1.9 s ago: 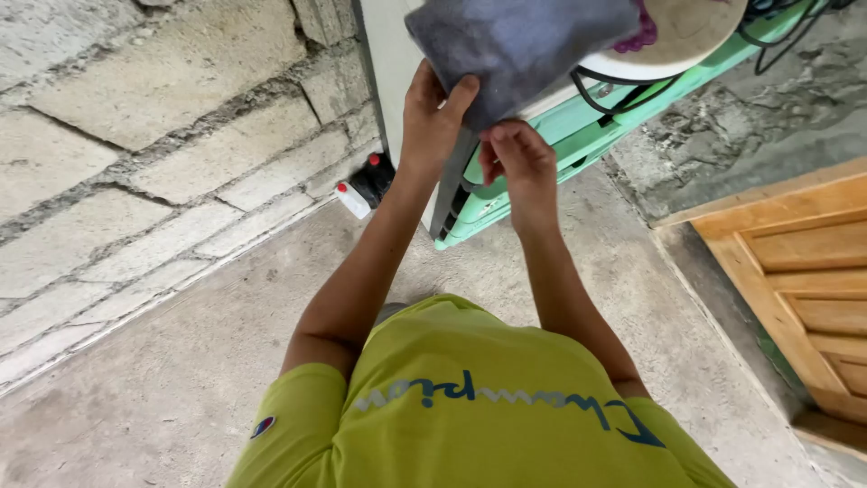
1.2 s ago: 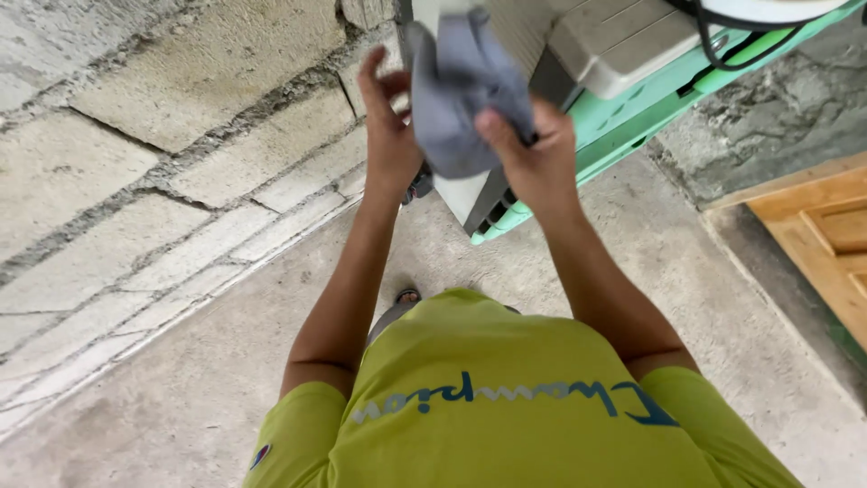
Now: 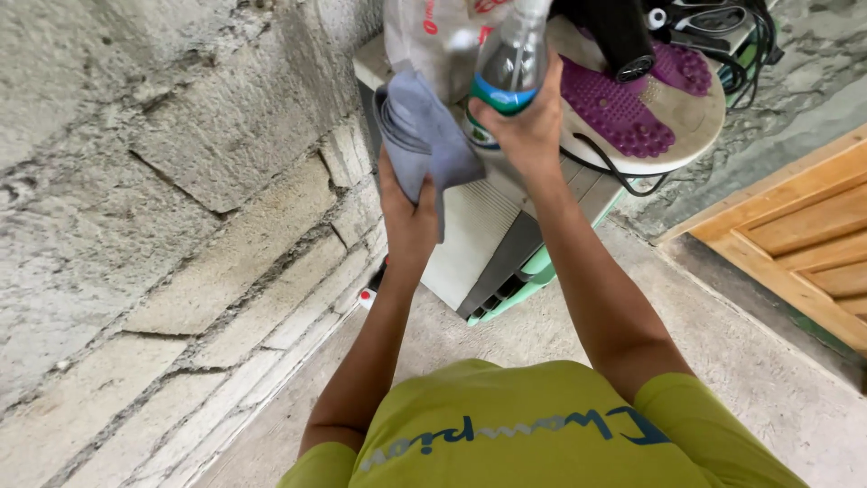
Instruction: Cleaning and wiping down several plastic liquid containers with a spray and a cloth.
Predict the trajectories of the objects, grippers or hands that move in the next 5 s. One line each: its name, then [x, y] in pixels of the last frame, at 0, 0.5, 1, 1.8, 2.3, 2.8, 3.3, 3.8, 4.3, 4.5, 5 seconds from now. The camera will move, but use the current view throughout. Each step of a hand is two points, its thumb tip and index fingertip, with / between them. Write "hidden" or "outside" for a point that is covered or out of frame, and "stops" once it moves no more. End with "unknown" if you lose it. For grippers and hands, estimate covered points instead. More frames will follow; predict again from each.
blue-gray cloth: [423, 133] [407, 232] [432, 354] [332, 389] [366, 377] [375, 385] [390, 385] [400, 366] [373, 368] stops
clear spray bottle with green label: [507, 79] [443, 196] [455, 323] [414, 388] [426, 367] [430, 366] [419, 353] [402, 350] stops
white jug with red cap: [367, 297] [367, 297] [367, 297] [367, 297] [367, 297] [367, 297] [367, 297] [367, 297] [367, 297] [373, 315] [376, 308]
left hand: [429, 178]/[386, 140] [471, 266]/[403, 215] [474, 365]/[428, 332] [322, 386]/[324, 388] [360, 378]/[354, 380] [372, 390]/[368, 393] [383, 392]/[373, 397] [389, 364]/[380, 364] [380, 323]/[373, 325] [385, 315]/[373, 316] [378, 312]/[373, 316]
right hand: [469, 103]/[538, 40] [423, 247]/[453, 172] [449, 305]/[440, 281] [395, 356]/[402, 333] [405, 354]/[407, 330] [413, 361]/[411, 335] [398, 351]/[392, 330] [395, 347]/[388, 332] [410, 357]/[392, 333] [410, 318]/[405, 310] [374, 303]/[380, 283]

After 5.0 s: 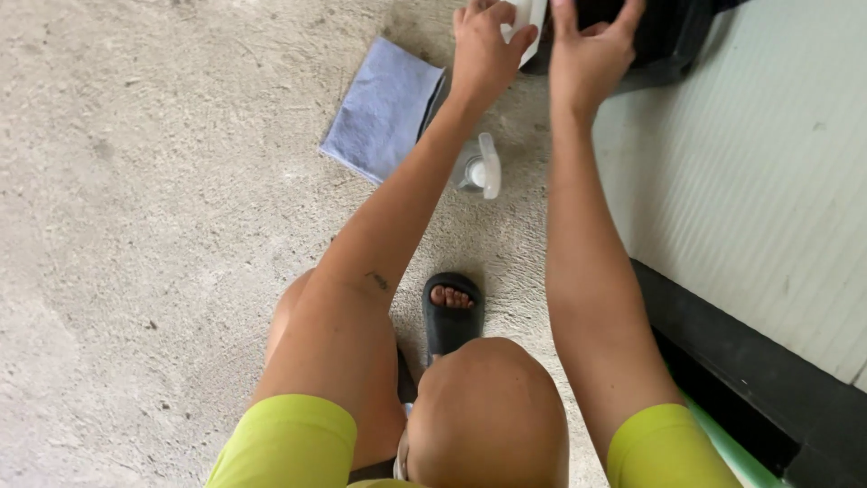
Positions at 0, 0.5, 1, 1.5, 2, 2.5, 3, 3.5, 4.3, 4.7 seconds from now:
white jug with red cap: [526, 20] [529, 2] [512, 11] [236, 87] [144, 194] [116, 203] [135, 223] stops
small black bottle with black cap: [569, 24] [577, 8] [564, 24] [277, 76] [151, 172] [144, 172] [151, 179] stops
large black coolant jug with red cap: [664, 41] [664, 41] [664, 41] [664, 41] [664, 41] [664, 41] [664, 41] [637, 24] [577, 33] [373, 39]
left hand: [531, 29]/[513, 19] [527, 30]/[512, 15] [503, 34]/[489, 19] [235, 131]/[220, 132] [150, 236]/[142, 241] [112, 220]/[80, 233] [306, 36]/[295, 34] [634, 58]/[634, 40] [594, 11]/outside [360, 42]/[324, 19]
right hand: outside outside [556, 1]/outside [220, 71]/[248, 43] [98, 197]/[67, 172] [87, 198]/[54, 155] [354, 15]/[348, 13] [653, 49]/[707, 39] [629, 25]/[641, 4] [373, 48]/[378, 5]

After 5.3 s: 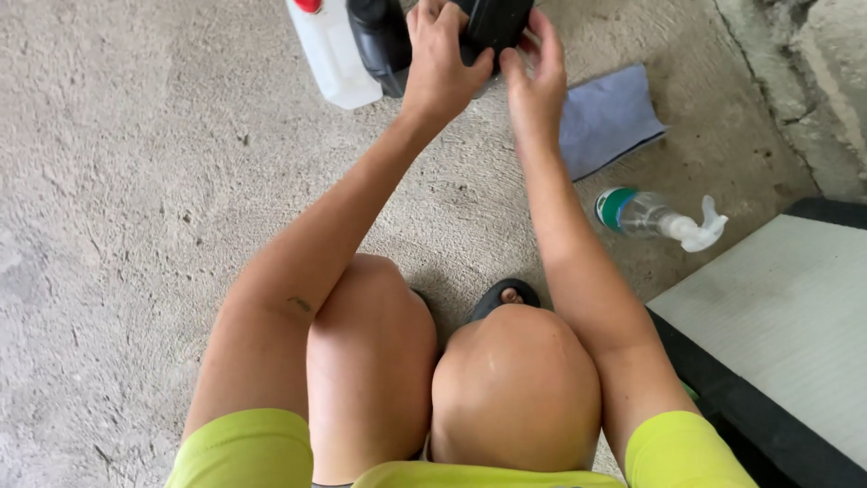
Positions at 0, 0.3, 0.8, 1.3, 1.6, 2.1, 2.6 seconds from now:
clear spray bottle with green label: [643, 216] [643, 216] [643, 216] [643, 216] [670, 223] [640, 177] [537, 125]
large black coolant jug with red cap: [490, 24] [495, 21] [481, 41] stops
left hand: [487, 54]/[462, 33] [493, 44]/outside [609, 112]/[603, 109] [598, 207]/[663, 178] [615, 239]/[672, 194] [618, 201]/[645, 147] [535, 105]/[515, 56]
right hand: [507, 52]/[530, 8] [505, 45]/outside [600, 118]/[596, 104] [589, 209]/[585, 208] [636, 232]/[677, 206] [629, 146]/[693, 106] [551, 67]/[570, 41]

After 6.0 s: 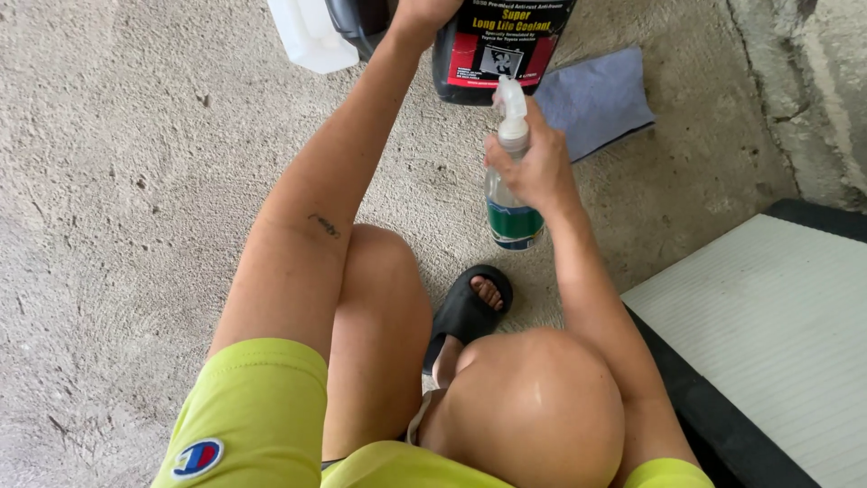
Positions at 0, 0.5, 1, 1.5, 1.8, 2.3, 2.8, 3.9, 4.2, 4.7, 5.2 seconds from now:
blue-gray cloth: [593, 103] [593, 103] [593, 103] [593, 103] [590, 117] [595, 136] [423, 167] [409, 226] [413, 233] [414, 230] [419, 206]
clear spray bottle with green label: [513, 190] [549, 176] [571, 67] [563, 58] [569, 38] stops
large black coolant jug with red cap: hidden hidden [481, 55] [469, 69] [480, 67] [507, 91] [364, 160] [408, 206] [386, 209] [391, 220] [402, 211]
right hand: [490, 135]/[499, 99] [546, 114]/[556, 83] [581, 19]/outside [541, 58]/[599, 18] [520, 140]/[554, 93] [574, 115]/[575, 109] [429, 98]/[462, 64] [419, 164]/[437, 136] [417, 144]/[442, 123] [428, 169]/[441, 149] [447, 166]/[463, 150]

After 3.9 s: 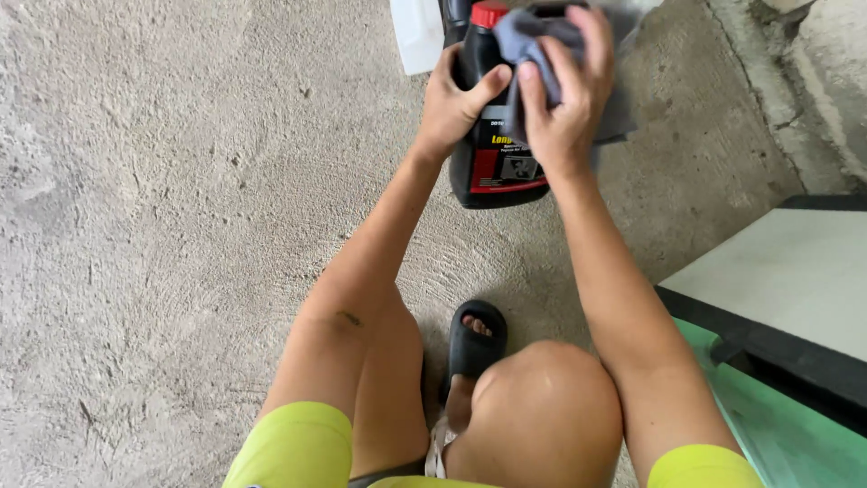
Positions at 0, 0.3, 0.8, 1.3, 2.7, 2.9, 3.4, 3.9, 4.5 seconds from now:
blue-gray cloth: [549, 68] [516, 116] [501, 121] [533, 91] [511, 146] [501, 138] [522, 157] [521, 142] [466, 167]
large black coolant jug with red cap: [504, 119] [480, 129] [475, 152] [485, 143] [448, 149] [427, 133] [462, 152] [456, 163] [447, 156]
left hand: [508, 72]/[481, 44] [493, 82]/[470, 54] [484, 113]/[462, 88] [496, 115]/[468, 80] [481, 148]/[452, 71] [474, 148]/[447, 71] [484, 153]/[455, 92] [437, 139]/[437, 125] [450, 145]/[423, 102]
right hand: [527, 68]/[542, 47] [514, 69]/[532, 57] [513, 102]/[519, 94] [535, 92]/[548, 80] [494, 61]/[499, 48] [471, 75]/[512, 50] [523, 75]/[526, 71] [534, 75]/[529, 64] [430, 141]/[431, 102]

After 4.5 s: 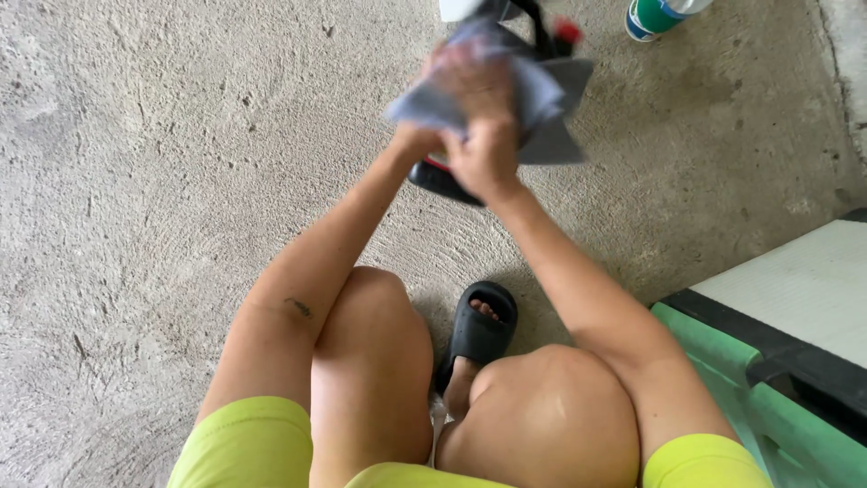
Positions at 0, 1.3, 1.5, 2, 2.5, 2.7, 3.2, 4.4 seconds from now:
blue-gray cloth: [508, 95] [536, 74] [557, 65] [530, 47] [602, 69] [586, 74] [480, 86] [551, 118]
large black coolant jug with red cap: [474, 122] [460, 101] [462, 99] [467, 106] [487, 103] [484, 94] [483, 120] [503, 128]
left hand: [479, 110]/[455, 58] [484, 129]/[447, 38] [484, 131]/[447, 43] [473, 145]/[478, 59] [438, 153]/[416, 41] [450, 144]/[420, 31] [463, 143]/[446, 51] unknown
right hand: [458, 99]/[464, 51] [499, 74]/[520, 53] [527, 49]/[548, 38] [516, 51]/[534, 50] [611, 36]/[603, 57] [586, 52]/[587, 63] [471, 91]/[474, 74] [556, 88]/[573, 80]

